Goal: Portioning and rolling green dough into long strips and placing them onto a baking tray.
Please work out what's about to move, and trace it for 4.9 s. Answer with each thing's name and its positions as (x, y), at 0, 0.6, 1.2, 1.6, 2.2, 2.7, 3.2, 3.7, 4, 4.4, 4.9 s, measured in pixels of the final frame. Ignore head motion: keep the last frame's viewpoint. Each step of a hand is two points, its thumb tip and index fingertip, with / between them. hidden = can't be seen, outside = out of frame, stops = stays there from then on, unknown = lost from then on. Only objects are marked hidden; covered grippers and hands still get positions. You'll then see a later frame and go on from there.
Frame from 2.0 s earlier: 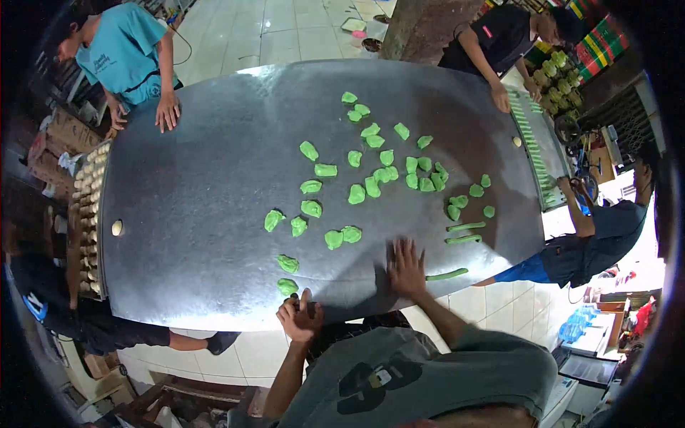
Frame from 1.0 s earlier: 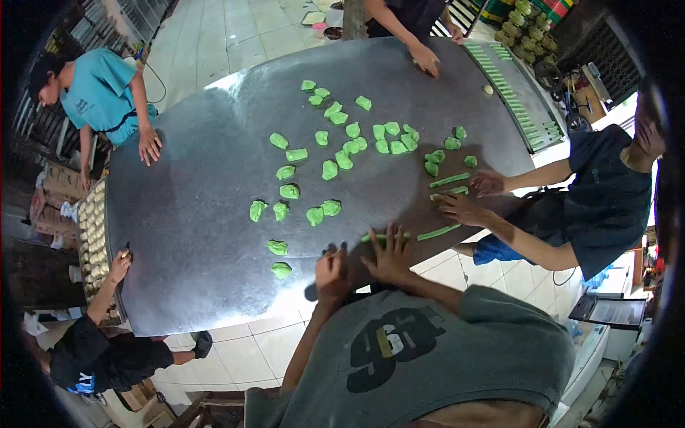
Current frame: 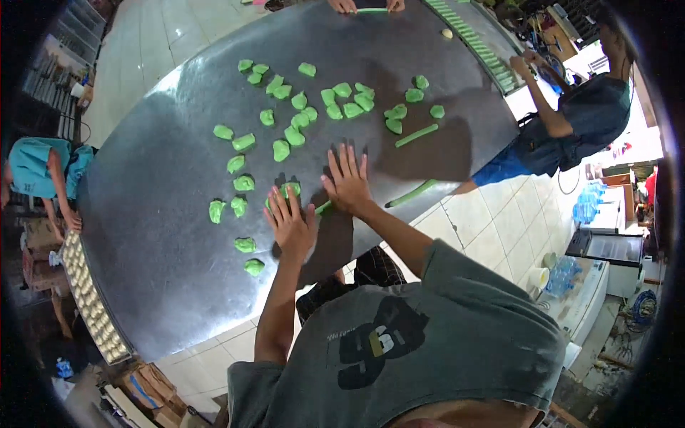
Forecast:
green dough strip: (322, 208) (337, 230) (353, 204) stops
green dough piece: (291, 188) (291, 188) (291, 189) (312, 219) (284, 199) (283, 212) (312, 261) (313, 254) (303, 249) (312, 259) (351, 225)
green dough piece: (273, 200) (273, 200) (273, 200) (275, 204) (225, 283) stops
left hand: (312, 211)/(289, 194) (312, 237)/(307, 232) (306, 225)/(300, 220) (283, 209)/(275, 196) (243, 295)/(223, 300) (242, 296)/(225, 302) (310, 274)/(304, 259) (316, 269)/(300, 251) (299, 256)/(276, 240) (293, 275)/(287, 269) (325, 244)/(322, 234)
right hand: (326, 184)/(333, 157) (364, 219)/(364, 211) (300, 191)/(297, 175) (323, 229)/(315, 216) (261, 199)/(265, 166) (257, 205)/(258, 172) (334, 270)/(318, 252) (337, 272)/(322, 249) (338, 260)/(325, 236) (345, 251)/(340, 241) (380, 218)/(378, 211)

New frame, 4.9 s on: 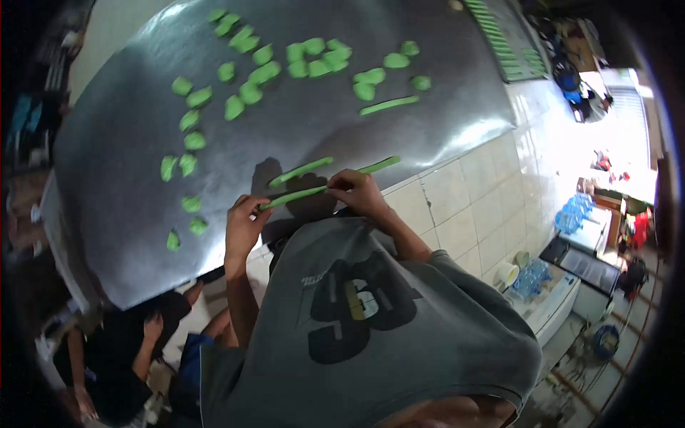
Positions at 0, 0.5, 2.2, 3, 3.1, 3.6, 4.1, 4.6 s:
green dough piece: (294, 196) (437, 123) (532, 46) (523, 42) stops
green dough strip: (389, 104) (389, 104) (389, 104) (389, 104) (389, 104) (389, 104) (389, 105) (503, 65)
left hand: (269, 211)/(266, 201) (398, 143)/(395, 135) (512, 47)/(508, 45) (506, 43)/(502, 37) (509, 46)/(506, 41) (443, 124)/(437, 126) (420, 143)/(418, 141) (479, 77)/(478, 76)
right hand: (331, 191)/(332, 183) (442, 128)/(440, 121) (532, 48)/(531, 48) (521, 48)/(521, 42) (521, 51)/(520, 45) (480, 81)/(476, 75) (403, 107)/(400, 101) (513, 68)/(509, 64)

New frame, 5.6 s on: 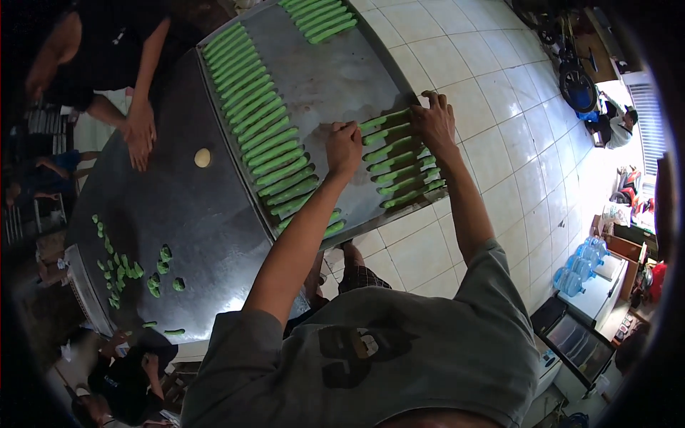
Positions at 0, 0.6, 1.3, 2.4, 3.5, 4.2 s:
green dough strip: (174, 332) (174, 332) (173, 333) (374, 116) (378, 111) (378, 111)
left hand: (359, 129)/(356, 122) (254, 251)/(253, 249) (191, 336)/(197, 335) (348, 125)/(340, 123) (261, 209)/(260, 209) (159, 312)/(157, 318)
right hand: (414, 115)/(414, 109) (281, 279)/(278, 272) (189, 329)/(183, 326) (402, 109)/(402, 101) (413, 153)/(417, 143) (225, 286)/(219, 281)

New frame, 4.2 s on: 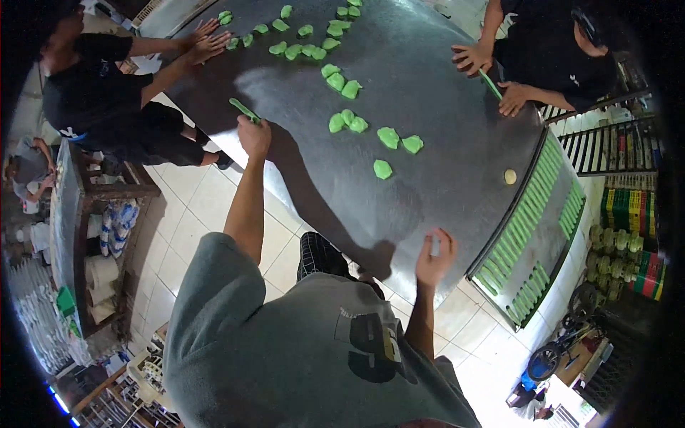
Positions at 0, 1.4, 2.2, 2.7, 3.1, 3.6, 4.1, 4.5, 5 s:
green dough strip: (245, 110) (547, 268) stops
green dough piece: (382, 169) (382, 169) (382, 169) (382, 169) (382, 169) (425, 258) (436, 225) (421, 239) (415, 257)
left hand: (262, 119)/(247, 118) (535, 256)/(538, 251) (534, 251)/(535, 247) (400, 242)/(398, 236) (328, 179)/(319, 185) (340, 190)/(334, 190) (335, 191)/(327, 191) (379, 252)/(384, 246) (408, 267)/(417, 246)
right hand: (431, 237)/(436, 231) (545, 277)/(549, 273) (541, 273)/(546, 267) (532, 265)/(539, 262) (385, 209)/(394, 199) (416, 266)/(427, 254) (442, 203)/(469, 202) (415, 219)/(441, 211) (382, 271)/(405, 256)

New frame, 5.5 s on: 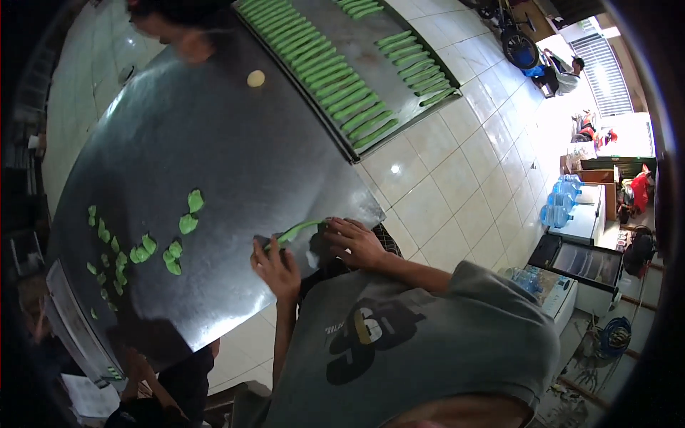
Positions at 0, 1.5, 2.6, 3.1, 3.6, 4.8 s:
green dough piece: (299, 228) (387, 36) stops
green dough piece: (195, 200) (195, 200) (207, 202) (276, 183) (308, 240) (313, 178)
left hand: (287, 250)/(272, 237) (370, 45)/(363, 41) (228, 287)/(224, 294) (230, 293)/(231, 301) (323, 258)/(309, 239) (289, 207)/(282, 204)
right hand: (334, 249)/(324, 227) (400, 33)/(398, 30) (211, 190)/(201, 182) (260, 172)/(257, 143) (319, 274)/(312, 244) (341, 169)/(337, 162)

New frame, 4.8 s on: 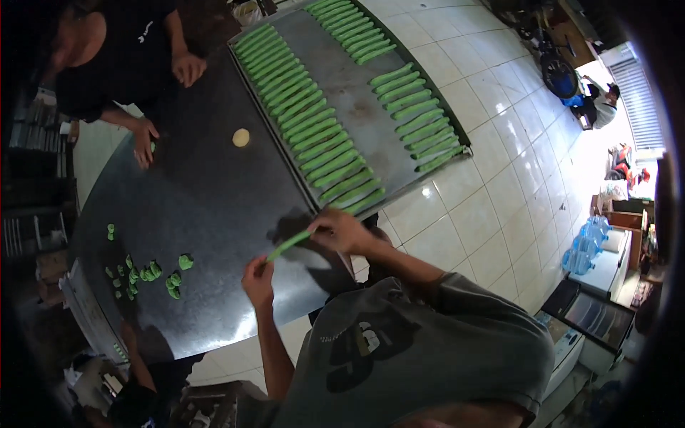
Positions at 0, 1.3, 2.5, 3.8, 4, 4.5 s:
green dough piece: (289, 243) (373, 58) hidden hidden hidden hidden
green dough piece: (186, 261) (186, 261) (199, 271) (269, 271) (269, 297) (263, 281)
left hand: (270, 263)/(264, 259) (353, 128)/(347, 122) (216, 320)/(208, 324) (221, 316)/(211, 318) (283, 298)/(267, 282) (257, 280)/(235, 273)
right hand: (314, 239)/(311, 231) (403, 71)/(396, 53) (212, 269)/(205, 265) (251, 268)/(255, 243) (292, 309)/(288, 283) (280, 269)/(270, 246)

